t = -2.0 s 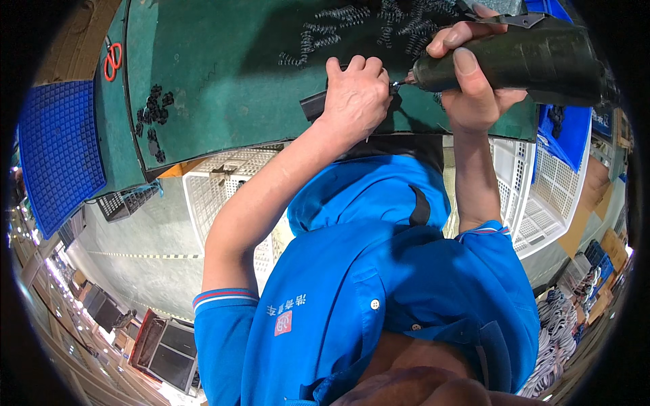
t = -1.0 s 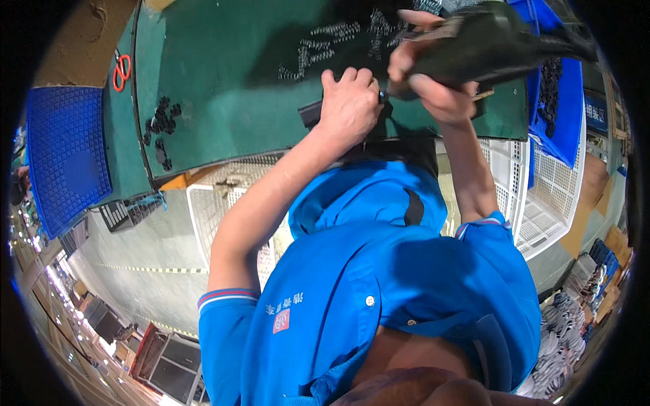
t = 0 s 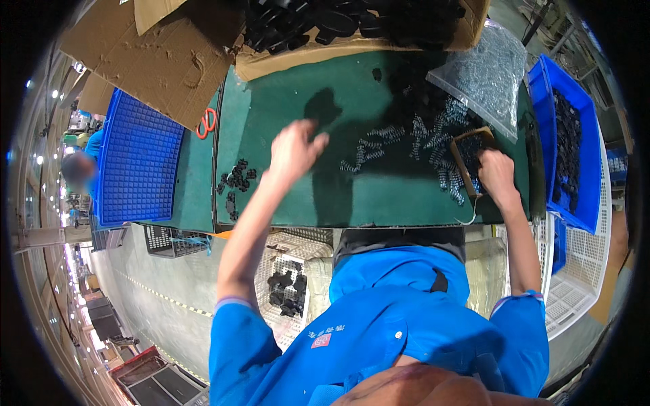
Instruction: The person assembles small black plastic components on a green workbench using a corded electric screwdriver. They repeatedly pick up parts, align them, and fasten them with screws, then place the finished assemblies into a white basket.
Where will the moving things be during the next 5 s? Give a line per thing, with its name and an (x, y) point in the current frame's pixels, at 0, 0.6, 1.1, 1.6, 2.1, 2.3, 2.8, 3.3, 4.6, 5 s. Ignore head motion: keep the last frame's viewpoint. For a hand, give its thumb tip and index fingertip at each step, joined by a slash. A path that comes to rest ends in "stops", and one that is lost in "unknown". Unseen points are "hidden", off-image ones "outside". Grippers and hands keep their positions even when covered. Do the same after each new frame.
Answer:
black plastic oval housing: hidden (324, 25) (402, 206) (401, 199) (401, 199) (401, 199) (401, 199) (401, 199) (401, 196) (395, 203)
left hand: (325, 137)/(312, 125) (324, 28)/(314, 24) (397, 197)/(395, 180) (388, 115)/(384, 106) (390, 142)/(393, 133) (412, 162)/(417, 152) (419, 182)/(422, 174) (416, 178)/(417, 171) (367, 198)/(369, 195) (385, 227)/(378, 224)
right hand: (485, 164)/(484, 162) (539, 252)/(540, 252) (535, 237)/(541, 227) (541, 245)/(545, 234) (539, 247)/(541, 234) (536, 247)/(539, 233) (536, 245)/(539, 233) (533, 244)/(536, 240) (479, 219)/(472, 219) (408, 207)/(412, 205)

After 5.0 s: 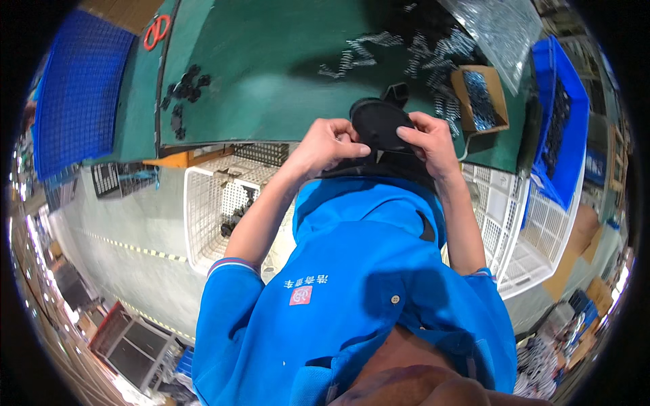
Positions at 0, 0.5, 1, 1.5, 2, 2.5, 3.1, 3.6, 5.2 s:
black plastic oval housing: (380, 124) (181, 190) (41, 191) hidden hidden hidden hidden hidden hidden
left hand: (367, 149)/(357, 145) (207, 178)/(214, 191) (53, 164)/(62, 179) unknown
right hand: (397, 131)/(399, 130) (369, 110)/(361, 107) (400, 112)/(395, 113) (409, 132)/(404, 131) (430, 136)/(427, 127) (451, 137)/(448, 131) (533, 196)/(528, 196) (501, 198)/(505, 191) (508, 195)/(510, 187)

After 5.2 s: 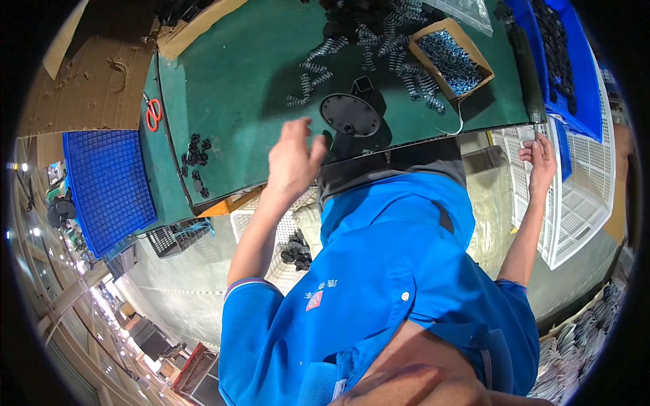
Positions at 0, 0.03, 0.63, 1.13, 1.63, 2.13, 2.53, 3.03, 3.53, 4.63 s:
black plastic oval housing: (350, 115) (350, 115) (350, 115) (350, 115) (350, 115) (350, 115) (350, 115) (350, 115) (350, 115) (375, 115)
small black plastic cap: hidden hidden hidden hidden hidden (300, 44) (355, 84) (334, 83) hidden (381, 85)
metal coil spring: hidden hidden hidden (368, 68) (371, 90) (371, 90) (371, 90) (371, 90) hidden hidden
left hand: (316, 136)/(307, 123) (310, 134)/(306, 119) (378, 85)/(390, 71) (374, 92)/(376, 75) (330, 34)/(322, 22) (304, 43)/(305, 29) (359, 95)/(360, 68) (362, 92)/(351, 64) (383, 94)/(379, 64) (357, 99)/(367, 96)
right hand: (534, 142)/(534, 131) (534, 143)/(534, 132) (532, 145)/(534, 134) (533, 145)/(534, 134) (532, 149)/(532, 135) (527, 147)/(530, 134) (530, 145)/(530, 132) (535, 104)/(543, 94) (451, 81)/(450, 66) (375, 88)/(379, 74)

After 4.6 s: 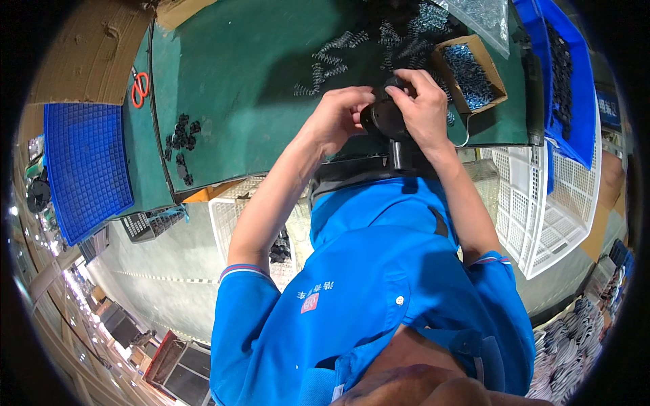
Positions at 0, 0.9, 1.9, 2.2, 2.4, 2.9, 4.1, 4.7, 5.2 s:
dark green electric screwdriver: (534, 101) (534, 101) (534, 101) (530, 90) (532, 89) (511, 64) (466, 56) (521, 93) (531, 100)
black plastic oval housing: (389, 118) (391, 155) (355, 124) (353, 124) (355, 123) (355, 123) (356, 123) (247, 232) hidden
small black plastic cap: (394, 87) (404, 115) (394, 112) (390, 108) (394, 107) (399, 105) (396, 109) hidden hidden
left hand: (368, 98)/(375, 96) (383, 123)/(388, 105) (383, 123)/(383, 103) (385, 120)/(382, 104) (387, 117)/(385, 100) (391, 117)/(386, 105) (391, 119)/(388, 107) (251, 228)/(242, 216) outside
right hand: (388, 89)/(394, 75) (402, 126)/(408, 112) (409, 115)/(407, 98) (518, 84)/(540, 79) (520, 86)/(532, 86) (500, 55)/(503, 17) (408, 97)/(405, 44) (526, 100)/(538, 89) (463, 76)/(460, 72)

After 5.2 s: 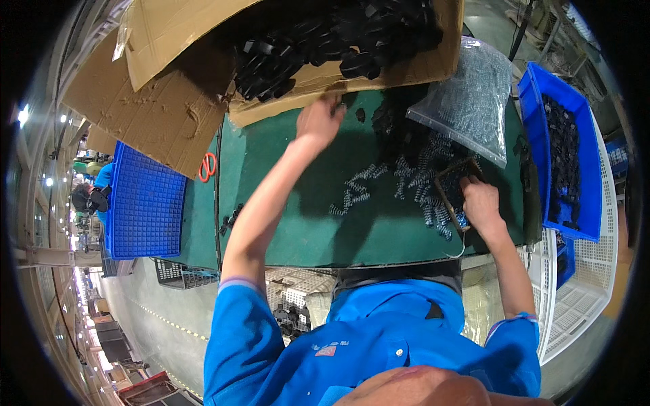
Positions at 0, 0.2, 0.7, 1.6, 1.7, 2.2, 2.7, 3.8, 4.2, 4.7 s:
black plastic oval housing: (360, 66) (362, 67) (353, 114) (392, 247) stops
metal coil spring: hidden hidden hidden hidden hidden (395, 182) (387, 190) (401, 199) (405, 208) (392, 194)
left hand: (343, 110)/(336, 102) (356, 59)/(343, 62) (348, 123)/(344, 100) (405, 211)/(383, 202) (398, 195)/(380, 187) (399, 192)/(393, 177) (388, 201)/(389, 184) (399, 210)/(398, 187) (399, 217)/(401, 197) (392, 203)/(391, 187)
right hand: (468, 193)/(465, 190) (466, 197)/(464, 192) (542, 235)/(543, 230) (525, 274)/(526, 273) (525, 273)/(526, 272) (524, 273)/(526, 272) (523, 276)/(526, 275) (483, 234)/(494, 217) (410, 209)/(408, 209) (407, 136)/(416, 121)

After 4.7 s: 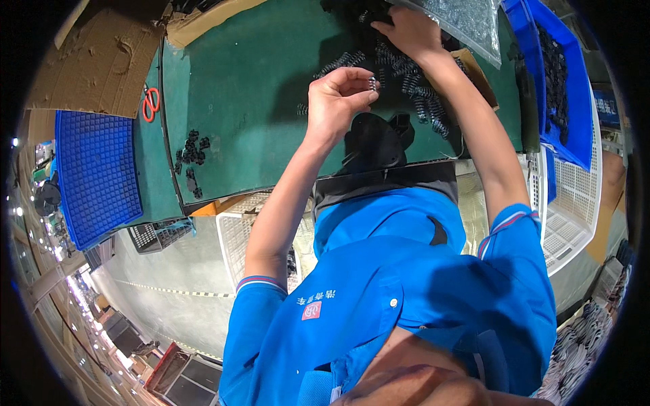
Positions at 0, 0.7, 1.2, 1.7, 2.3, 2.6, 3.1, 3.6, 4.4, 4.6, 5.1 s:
black plastic oval housing: (374, 140) (374, 140) (374, 140) (400, 147) (392, 146) (407, 162) (417, 192) (406, 193) (377, 145) (377, 144) (358, 144)
small black plastic cap: hidden (432, 115) (427, 118) (417, 120) (405, 122) (407, 130) (401, 153) (406, 154) (375, 131) (379, 131) (384, 127)
metal coil spring: (374, 84) (397, 118) (398, 116) (402, 120) hidden hidden hidden hidden hidden hidden hidden
left hand: (375, 94)/(371, 77) (396, 124)/(393, 111) (396, 125)/(390, 112) (398, 127)/(395, 112) (381, 116)/(384, 111) (369, 132)/(384, 128) (381, 160)/(396, 143) (384, 164)/(390, 141) (378, 145)/(371, 124) (379, 145)/(373, 123) (377, 140)/(373, 119)
right hand: (383, 26)/(392, 12) (426, 126)/(428, 103) (421, 130)/(422, 110) (413, 128)/(416, 112) (401, 126)/(411, 121) (404, 138)/(413, 127) (404, 160)/(414, 152) (403, 164)/(412, 158) (392, 131)/(384, 126) (393, 131)/(385, 125) (419, 130)/(429, 101)

